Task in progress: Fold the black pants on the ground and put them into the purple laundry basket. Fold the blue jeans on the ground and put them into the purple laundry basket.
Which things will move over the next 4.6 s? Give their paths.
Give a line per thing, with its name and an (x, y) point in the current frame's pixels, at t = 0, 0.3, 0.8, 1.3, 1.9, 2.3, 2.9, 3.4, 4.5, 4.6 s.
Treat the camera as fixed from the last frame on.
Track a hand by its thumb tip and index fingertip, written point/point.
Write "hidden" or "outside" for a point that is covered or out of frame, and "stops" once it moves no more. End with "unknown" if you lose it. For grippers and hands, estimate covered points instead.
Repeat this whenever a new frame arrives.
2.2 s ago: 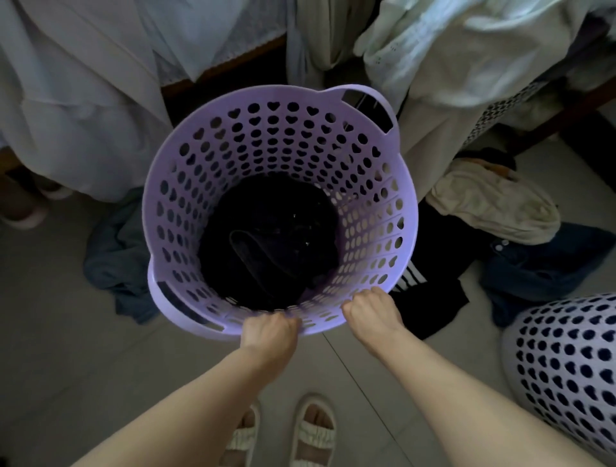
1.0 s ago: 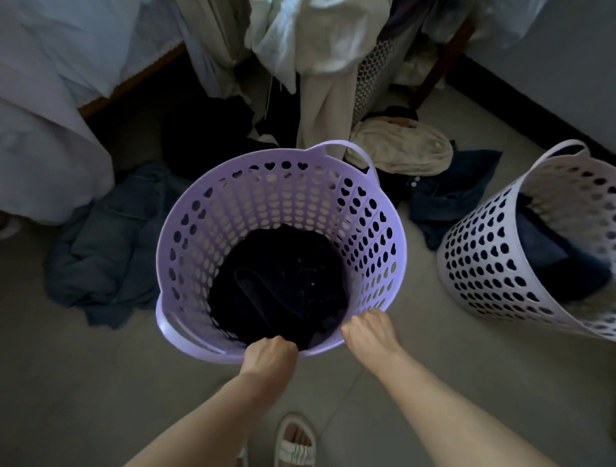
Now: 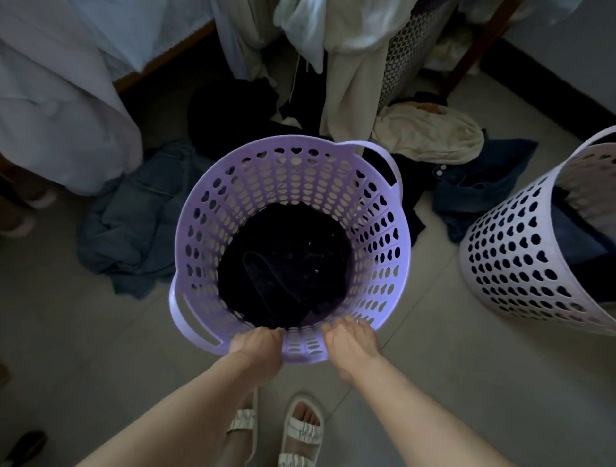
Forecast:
blue jeans: (135, 220) (135, 220) (135, 220) (135, 220) (135, 220) (157, 216) (111, 202) outside outside outside
left hand: (276, 349)/(279, 331) (272, 326)/(273, 303) (123, 264)/(122, 243) outside (110, 221)/(109, 199) (136, 215)/(131, 190) (70, 176)/(77, 179) outside unknown
right hand: (341, 336)/(330, 318) (326, 317)/(313, 291) (178, 244)/(175, 225) (41, 210)/(48, 196) (148, 213)/(153, 200) (167, 214)/(175, 200) (93, 151)/(81, 144) outside unknown

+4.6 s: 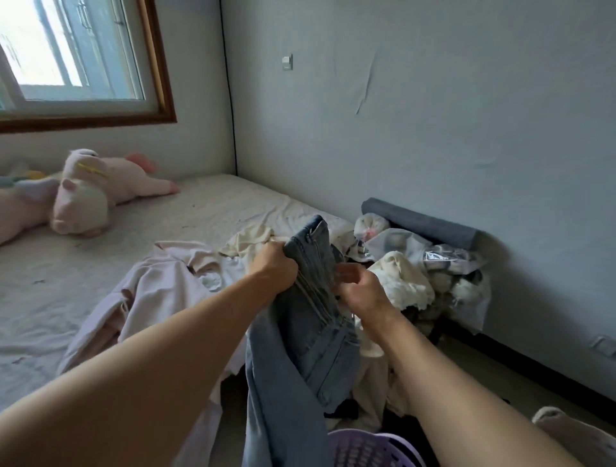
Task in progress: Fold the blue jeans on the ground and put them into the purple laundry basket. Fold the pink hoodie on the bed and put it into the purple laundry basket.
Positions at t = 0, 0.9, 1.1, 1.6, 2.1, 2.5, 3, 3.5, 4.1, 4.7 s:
blue jeans: (300, 339) (380, 345) (409, 354) (427, 410) outside outside outside outside hidden hidden
left hand: (282, 266)/(297, 262) (403, 236)/(428, 244) (425, 235)/(453, 243) (434, 322)/(436, 327) (378, 458)/(375, 457) outside outside (232, 444)/(231, 424) (123, 384)/(116, 374) (87, 380)/(79, 366)
right hand: (328, 285)/(328, 272) (457, 305)/(455, 309) (515, 283)/(498, 305) (500, 375)/(492, 355) (409, 441)/(407, 432) outside outside (260, 425)/(269, 422) (145, 364)/(167, 351) (103, 362)/(103, 351)

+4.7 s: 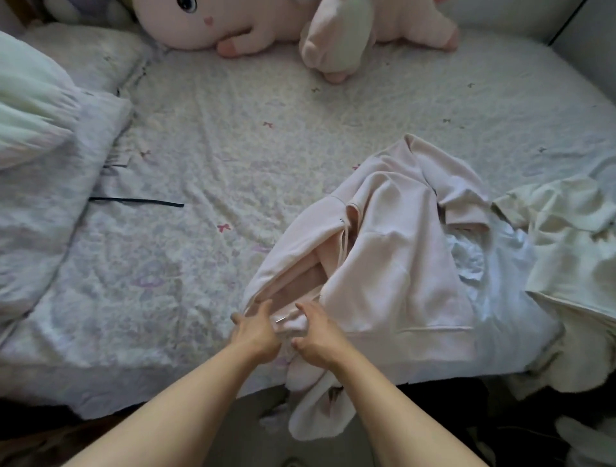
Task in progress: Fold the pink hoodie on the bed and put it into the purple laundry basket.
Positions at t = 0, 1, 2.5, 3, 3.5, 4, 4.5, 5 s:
pink hoodie: (371, 265) (352, 287) hidden hidden hidden hidden hidden hidden
left hand: (269, 340)/(268, 298) (340, 215)/(338, 198) unknown
right hand: (295, 337)/(298, 304) (329, 243)/(302, 234) unknown

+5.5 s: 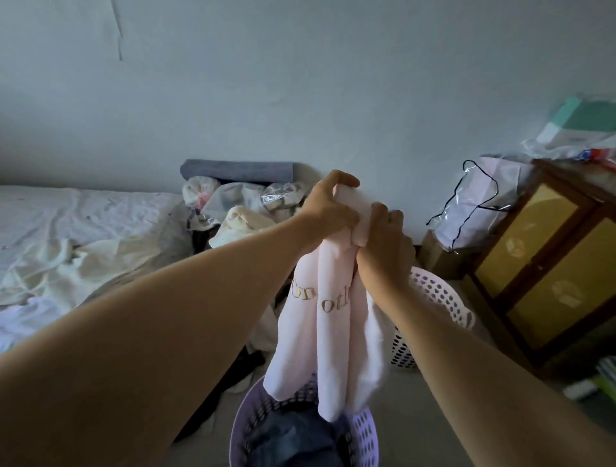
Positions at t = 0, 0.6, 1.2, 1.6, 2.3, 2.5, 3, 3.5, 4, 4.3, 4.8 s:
pink hoodie: (332, 308) (294, 420) (312, 436) (314, 430) (310, 423) (310, 421) (311, 424) (313, 428) (312, 430) (315, 430) (303, 452)
left hand: (348, 223)/(358, 187) (314, 369)/(313, 339) (308, 437)/(308, 406) (304, 417)/(300, 390) (305, 401)/(300, 365) (311, 397)/(296, 360) (306, 380)/(296, 346) (302, 376)/(310, 371) (310, 368)/(301, 345) (311, 361)/(315, 349) (301, 439)/(311, 421)
right hand: (372, 226)/(376, 212) (327, 372)/(330, 369) (330, 454)/(330, 436) (329, 426)/(326, 413) (313, 401)/(323, 364) (309, 383)/(323, 344) (319, 361)/(323, 349) (310, 375)/(311, 364) (321, 381)/(322, 367) (327, 378)/(329, 358) (316, 455)/(309, 421)

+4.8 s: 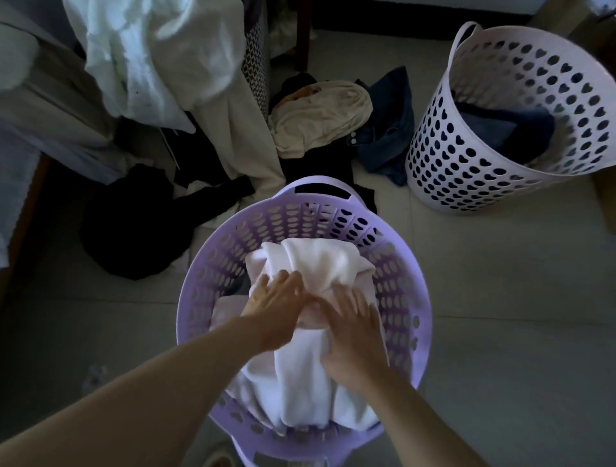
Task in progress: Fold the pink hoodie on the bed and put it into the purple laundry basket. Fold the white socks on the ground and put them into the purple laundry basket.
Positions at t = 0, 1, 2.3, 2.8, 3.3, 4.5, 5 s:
pink hoodie: (303, 332) (298, 309) (275, 297) stops
white sock: (93, 378) (93, 378) (93, 378) (93, 378) (93, 378) (93, 378) (97, 401)
white sock: (179, 262) (179, 262) (179, 262) (179, 262) (179, 262) (151, 292) (141, 320)
left hand: (300, 319)/(321, 291) (283, 360)/(289, 318) outside (81, 408)/(65, 371) (142, 338)/(125, 310) (130, 369)/(113, 341) (123, 396)/(111, 378)
right hand: (327, 343)/(316, 291) (295, 352)/(288, 320) (21, 462)/(4, 407) (101, 370)/(83, 328) (166, 310)/(154, 281) (152, 338)/(144, 317) (147, 371)/(130, 349)

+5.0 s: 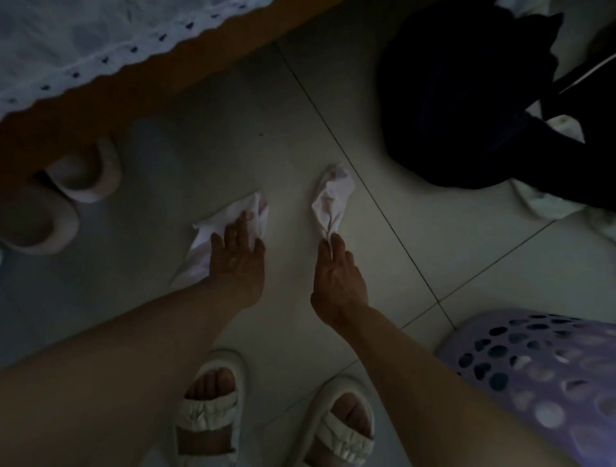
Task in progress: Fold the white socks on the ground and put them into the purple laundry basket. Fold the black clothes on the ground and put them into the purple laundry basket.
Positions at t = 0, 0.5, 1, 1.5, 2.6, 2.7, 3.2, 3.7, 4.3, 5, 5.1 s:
white sock: (221, 236) (287, 227) (377, 169) outside outside outside outside hidden hidden hidden hidden
white sock: (332, 200) (331, 217) (381, 231) (611, 264) outside outside outside hidden hidden hidden hidden
black long-sleeved top: (467, 96) (467, 96) (467, 96) (467, 96) (467, 96) (467, 96) (467, 96) (467, 96) (494, 72) hidden hidden
left hand: (257, 270)/(260, 232) (262, 250)/(274, 234) (452, 194)/(438, 183) unknown
right hand: (320, 286)/(323, 235) (331, 274)/(335, 253) (445, 204)/(465, 193) unknown

